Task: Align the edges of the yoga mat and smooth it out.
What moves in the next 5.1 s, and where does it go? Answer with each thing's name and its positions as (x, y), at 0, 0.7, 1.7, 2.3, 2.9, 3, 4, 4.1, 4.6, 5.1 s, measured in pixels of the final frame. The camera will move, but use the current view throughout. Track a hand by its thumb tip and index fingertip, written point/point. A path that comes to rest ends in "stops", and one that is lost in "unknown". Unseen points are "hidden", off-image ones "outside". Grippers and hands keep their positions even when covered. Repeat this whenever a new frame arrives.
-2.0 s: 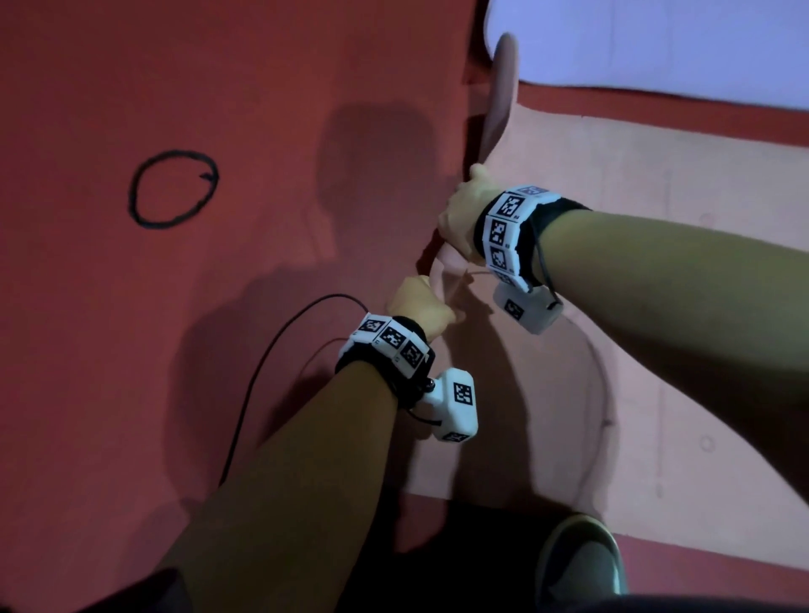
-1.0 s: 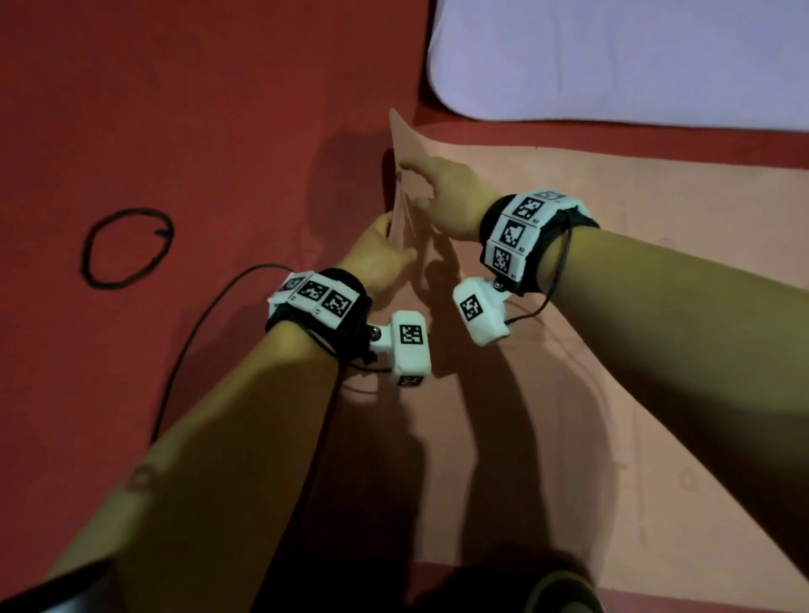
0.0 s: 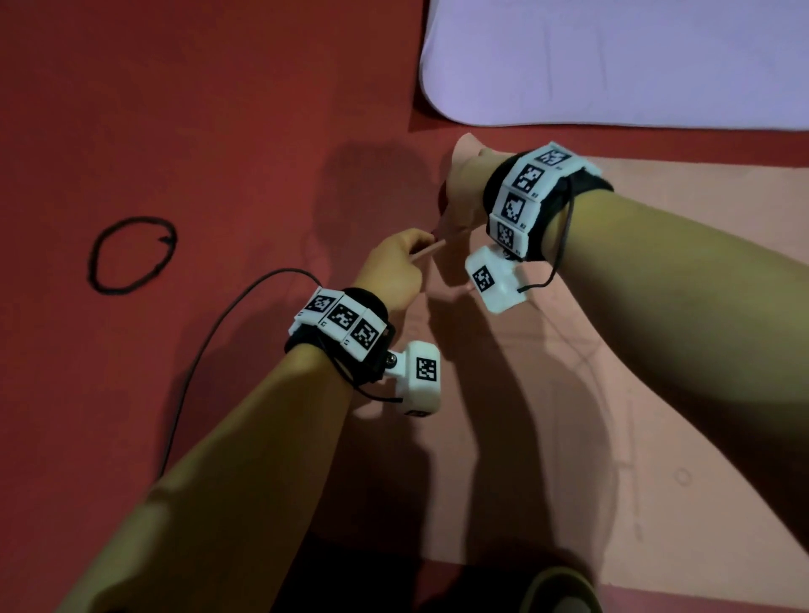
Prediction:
pink yoga mat: (594, 386) (587, 385) (510, 286) (603, 299) stops
left hand: (425, 273)/(446, 250) (377, 260)/(380, 258) (342, 342)/(344, 316) (327, 395)/(348, 349) unknown
right hand: (445, 220)/(466, 216) (408, 171)/(413, 105) (352, 303)/(348, 254) (432, 258)/(512, 173) unknown

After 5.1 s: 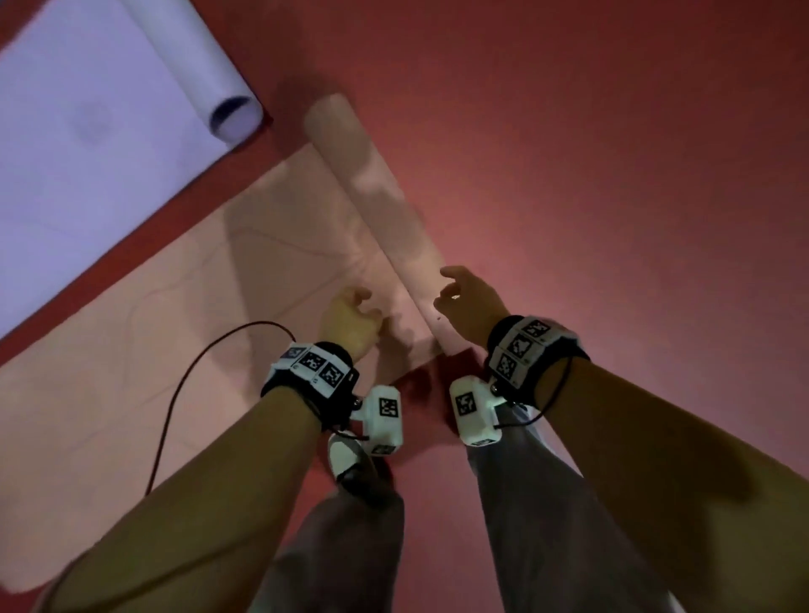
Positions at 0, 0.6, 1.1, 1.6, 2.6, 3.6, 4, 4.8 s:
pink yoga mat: (190, 348) (190, 348) (334, 274) (351, 280) (379, 259) (434, 179) (428, 163) (433, 180)
left hand: (374, 311)/(369, 294) (428, 295)/(417, 281) (425, 280)/(429, 287) (457, 271)/(457, 266) (512, 238)/(515, 205) (523, 223)/(538, 189) (519, 214)/(539, 191) (535, 203)/(548, 191)
right hand: (440, 299)/(441, 273) (455, 279)/(451, 264) (459, 283)/(448, 268) (496, 272)/(491, 252) (554, 247)/(551, 246) (532, 247)/(552, 225) (534, 244)/(555, 223) (554, 248)/(563, 234)

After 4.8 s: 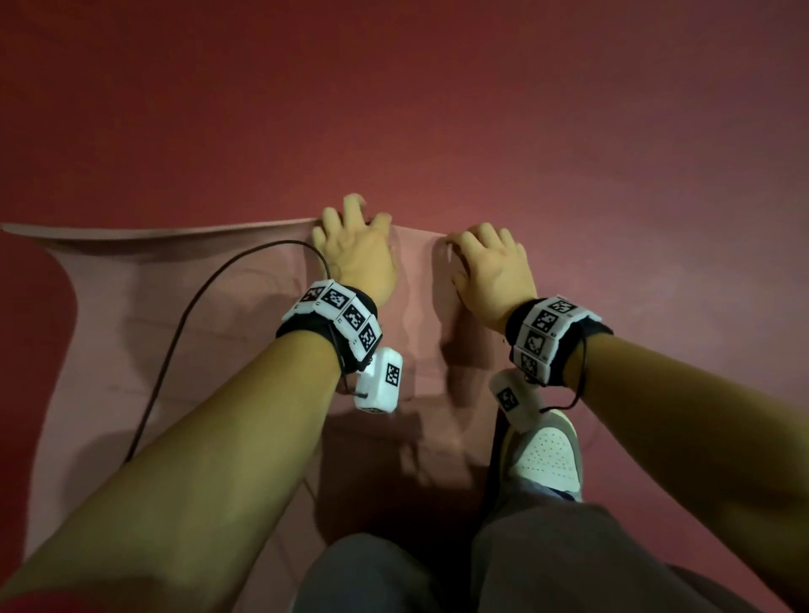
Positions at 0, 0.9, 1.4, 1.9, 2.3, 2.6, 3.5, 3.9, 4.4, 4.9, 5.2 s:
pink yoga mat: (227, 354) (318, 416) (332, 414) (332, 431) (334, 432) (334, 434) (323, 434) (321, 433) (302, 428) (270, 434) (260, 438)
left hand: (385, 247)/(385, 219) (406, 235)/(409, 245) (406, 231)/(415, 231) (404, 300)/(423, 234) (421, 306)/(447, 229) (403, 318)/(435, 262) (392, 299)/(416, 279) (412, 300)/(413, 289) (380, 275)/(403, 233) (288, 279)/(315, 239) (236, 288)/(246, 232)
right hand: (465, 271)/(456, 246) (446, 257)/(441, 258) (451, 262)/(436, 234) (458, 270)/(454, 242) (464, 239)/(457, 239) (452, 273)/(440, 280) (443, 341)/(440, 321) (443, 338)/(431, 326) (444, 293)/(458, 238) (411, 267)/(405, 241) (307, 270)/(269, 238)

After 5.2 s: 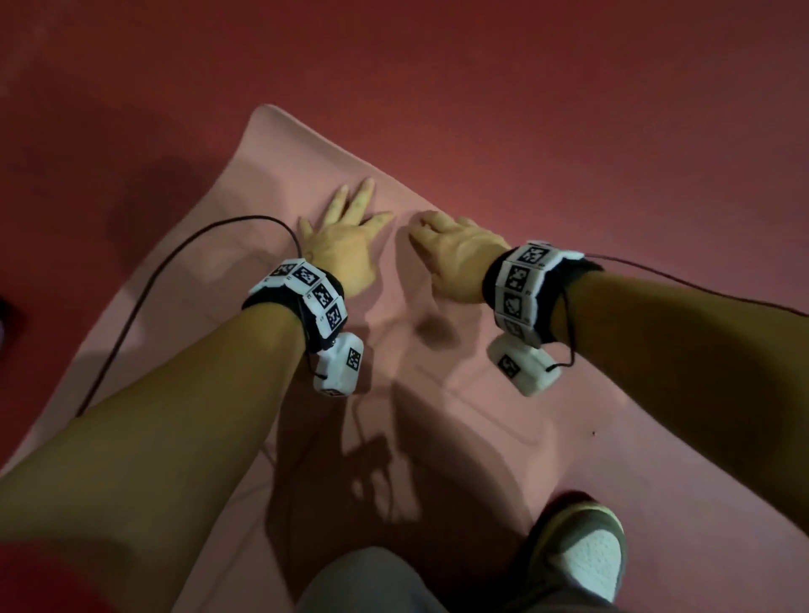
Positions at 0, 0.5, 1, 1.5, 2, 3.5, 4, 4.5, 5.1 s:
pink yoga mat: (322, 417) (308, 411) (295, 428) (300, 439) (306, 454) (323, 434) (326, 432) (328, 435) (326, 423)
left hand: (357, 261)/(390, 212) (284, 225)/(269, 188) (250, 172)/(227, 146) (225, 139)/(203, 130) (306, 255)/(324, 205) (340, 214)/(310, 138) (332, 226)/(366, 153) (328, 256)/(336, 232) (328, 231)/(355, 170)
right hand: (439, 276)/(413, 228) (399, 245)/(380, 178) (333, 168)/(330, 145) (360, 185)/(375, 214) (382, 226)/(370, 231) (406, 210)/(414, 196) (392, 189)/(388, 187) (367, 273)/(385, 234) (399, 245)/(415, 186)

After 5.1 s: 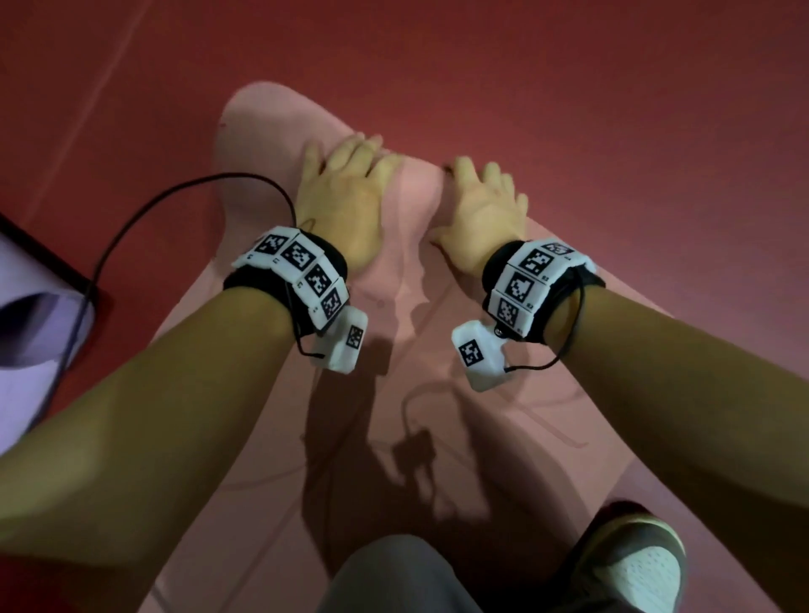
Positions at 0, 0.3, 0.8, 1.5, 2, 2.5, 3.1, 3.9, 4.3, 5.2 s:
pink yoga mat: (360, 411) (364, 403) (187, 418) stops
left hand: (365, 221)/(392, 158) (383, 217)/(370, 157) (408, 210)/(373, 158) (400, 329)/(381, 278) (314, 468)/(221, 374) unknown
right hand: (436, 234)/(454, 172) (450, 243)/(431, 190) (408, 281)/(433, 191) (415, 284)/(429, 198) (302, 373)/(352, 199) unknown

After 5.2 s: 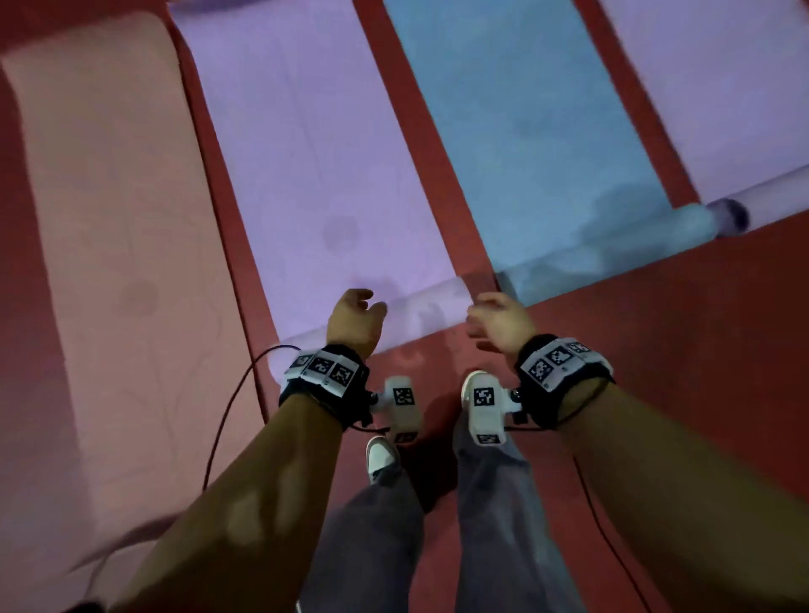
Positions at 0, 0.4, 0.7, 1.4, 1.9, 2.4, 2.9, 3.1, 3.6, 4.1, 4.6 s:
purple yoga mat: (322, 183) (322, 183) (322, 183) (322, 183) (322, 183) (367, 310) (364, 317) (361, 320) (347, 295) (357, 314) (361, 328)
left hand: (382, 302)/(371, 292) (406, 312)/(397, 309) (403, 316)/(395, 298) (414, 336)/(403, 323) (419, 368)/(408, 343) (425, 406)/(415, 382) (460, 446)/(443, 423) (470, 448)/(451, 427) (451, 398)/(437, 377) (471, 435)/(456, 430) (478, 457)/(464, 452)
right hand: (470, 314)/(473, 301) (460, 304)/(459, 299) (450, 291)/(451, 283) (464, 301)/(468, 312) (471, 316)/(478, 319) (485, 371)/(486, 368) (491, 394)/(488, 381) (494, 393)/(494, 388) (492, 390)/(489, 382) (510, 426)/(504, 419) (509, 437)/(513, 441)

